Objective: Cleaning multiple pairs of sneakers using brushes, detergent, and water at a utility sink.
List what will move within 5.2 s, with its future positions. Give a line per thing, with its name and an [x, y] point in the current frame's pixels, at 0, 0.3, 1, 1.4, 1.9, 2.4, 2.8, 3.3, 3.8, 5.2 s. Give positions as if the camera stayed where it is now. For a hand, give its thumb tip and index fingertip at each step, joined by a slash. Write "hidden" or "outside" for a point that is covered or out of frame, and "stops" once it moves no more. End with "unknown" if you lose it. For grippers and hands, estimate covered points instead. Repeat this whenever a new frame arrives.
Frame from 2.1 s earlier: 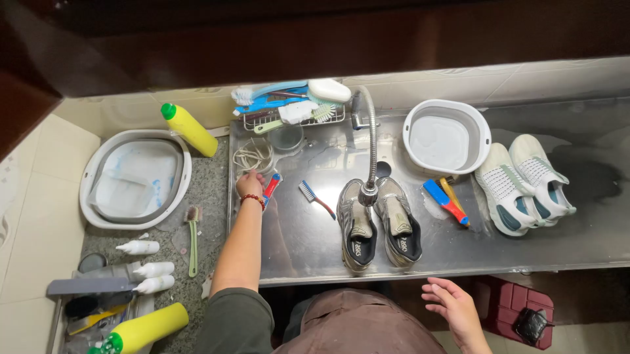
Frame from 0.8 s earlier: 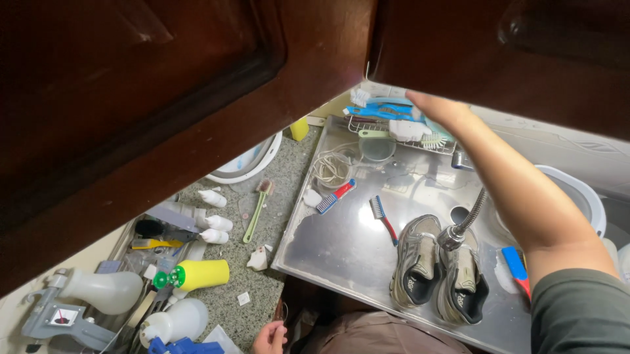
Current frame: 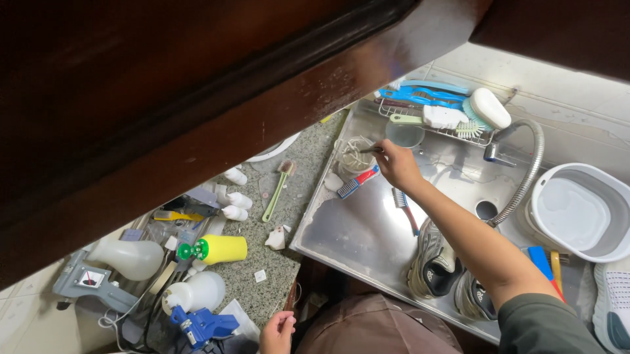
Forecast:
palette knife with dark brown handle: [372, 150] [375, 149] [393, 152] [409, 164] [405, 175] [403, 157] [375, 167] [377, 167] [395, 192] [412, 217]
left hand: [292, 317]/[291, 312] [293, 313]/[293, 308] [295, 312]/[295, 308] [295, 313]/[295, 309] [292, 312]/[292, 306] [292, 315]/[292, 311] [296, 312]/[296, 307] [309, 284]/[308, 279] [341, 120]/[342, 117] [354, 149]/[350, 147]
right hand: [375, 153]/[377, 147] [384, 151]/[387, 146] [392, 157]/[399, 155] [422, 163]/[426, 167] [432, 173]/[433, 178] [416, 163]/[414, 164] [382, 168]/[387, 169] [377, 167]/[383, 164] [401, 198]/[407, 192] [424, 231]/[430, 227]

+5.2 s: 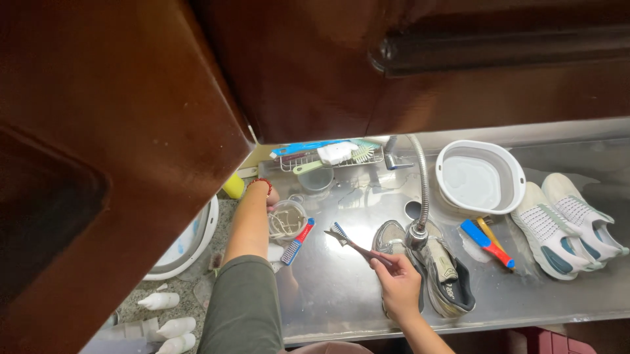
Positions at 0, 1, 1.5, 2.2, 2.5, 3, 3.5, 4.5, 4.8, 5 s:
palette knife with dark brown handle: [360, 250] [346, 229] [348, 223] [312, 208] [308, 215] [299, 215] [303, 209] [292, 219] stops
bunch of off-white shoelaces: [286, 221] [292, 232] [297, 227] [293, 228] [291, 229] [290, 233] [293, 227] [288, 233] stops
left hand: [281, 214]/[277, 215] [272, 217]/[276, 216] [287, 220]/[282, 215] [263, 321]/[262, 318] outside outside outside outside outside outside
right hand: [374, 263]/[376, 255] [362, 237]/[365, 231] [366, 225]/[370, 223] [312, 206]/[318, 203] [307, 214]/[313, 209] [297, 207]/[303, 202] [309, 193]/[313, 189] [295, 217]/[294, 209] stops

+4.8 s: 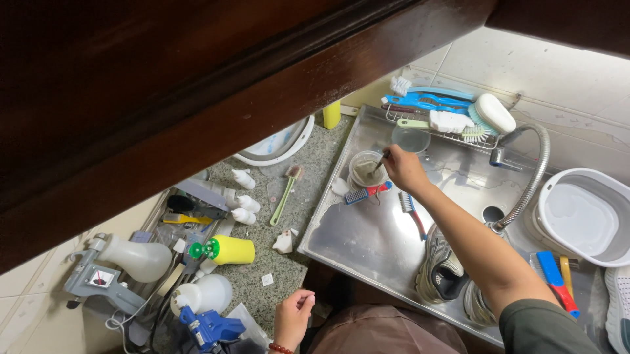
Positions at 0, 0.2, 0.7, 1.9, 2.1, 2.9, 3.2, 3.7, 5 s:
palette knife with dark brown handle: [380, 162] [379, 158] [386, 151] [406, 165] [407, 165] [417, 163] [417, 163] [422, 160] [396, 168]
left hand: [313, 297]/[313, 295] [316, 296]/[316, 293] [316, 296]/[316, 295] [374, 201]/[373, 203] [368, 196]/[368, 197] [369, 148]/[366, 151] [367, 135]/[366, 139] [371, 159]/[367, 163] [314, 270]/[312, 264]
right hand: [385, 156]/[389, 149] [384, 154]/[386, 148] [392, 142]/[397, 139] [421, 164]/[425, 159] [426, 165]/[431, 160] [433, 163]/[438, 159] [434, 164]/[439, 158] [439, 162]/[443, 158] [409, 162]/[413, 159]

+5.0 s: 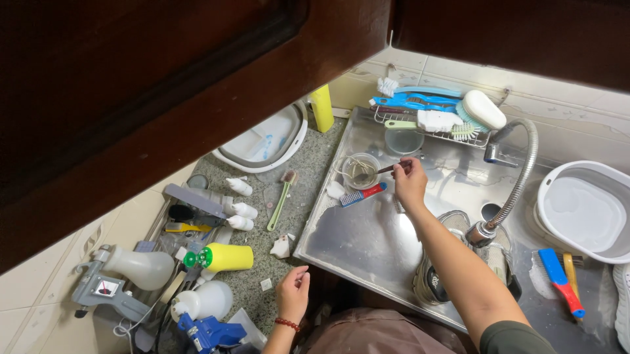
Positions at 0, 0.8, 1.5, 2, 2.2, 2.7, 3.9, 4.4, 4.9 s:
palette knife with dark brown handle: [385, 170] [381, 166] [382, 173] [380, 167] [381, 168] [382, 167] [373, 159] [379, 169] [371, 165]
left hand: [307, 274]/[306, 269] [305, 289]/[304, 283] [304, 294]/[304, 289] [305, 296]/[305, 291] [306, 298]/[305, 293] [306, 300]/[305, 295] [309, 297]/[309, 291] stops
right hand: [397, 164]/[401, 161] [389, 159]/[394, 155] [391, 166]/[396, 163] [390, 160]/[396, 156] [392, 161]/[398, 157] [394, 160]/[399, 155] [378, 158]/[382, 151] [384, 162]/[388, 156] [377, 163]/[379, 156]

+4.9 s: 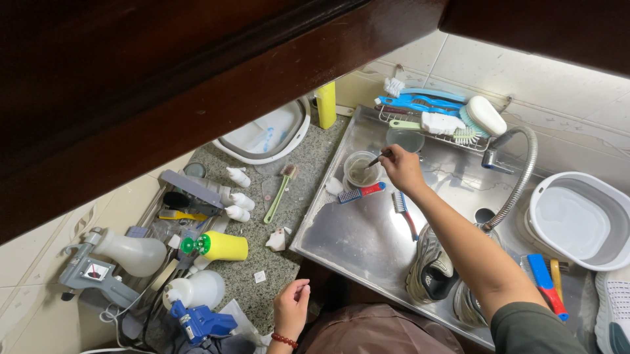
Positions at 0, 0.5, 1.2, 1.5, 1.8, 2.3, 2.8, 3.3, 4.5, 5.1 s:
palette knife with dark brown handle: [376, 160] [382, 163] [388, 159] [383, 161] [379, 165] [379, 158] [384, 172] [384, 159] [352, 155] [349, 148]
right hand: [381, 159]/[384, 152] [385, 158]/[389, 152] [398, 154]/[403, 152] [391, 157]/[396, 152] [381, 160]/[384, 151] [383, 157]/[385, 149] [396, 166]/[399, 163] [395, 153]/[400, 151] [355, 159]/[352, 155] [348, 155]/[351, 147]

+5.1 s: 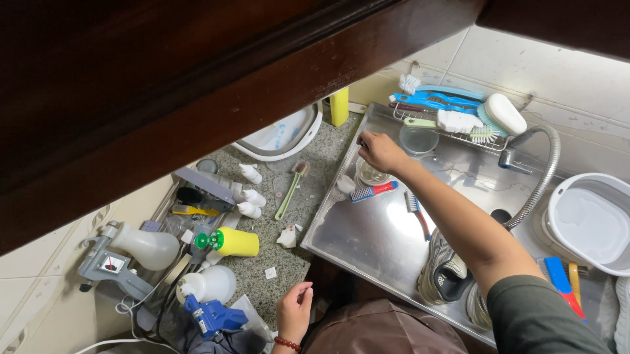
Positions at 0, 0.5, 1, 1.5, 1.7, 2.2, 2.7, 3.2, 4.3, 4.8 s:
palette knife with dark brown handle: [362, 146] [365, 151] [380, 152] [397, 153] [397, 163] [398, 164] [396, 163] [400, 166] [398, 155] [400, 149]
bunch of off-white shoelaces: [372, 172] [375, 173] [376, 169] [379, 172] [379, 171] [377, 170] [377, 167] [379, 163] [380, 154] [379, 152]
left hand: [311, 289]/[310, 284] [309, 293]/[308, 287] [310, 294]/[309, 288] [315, 292]/[314, 287] [315, 289]/[315, 284] [321, 283]/[321, 278] [359, 187]/[361, 186] [351, 165]/[366, 168] [347, 158]/[361, 162] [347, 158]/[361, 161]
right hand: [361, 152]/[364, 144] [365, 156]/[363, 148] [379, 140]/[383, 135] [409, 142]/[413, 142] [408, 154]/[412, 155] [408, 159]/[413, 160] [401, 165]/[405, 162] [404, 167]/[409, 166] [405, 149]/[410, 147] [402, 150]/[409, 147]

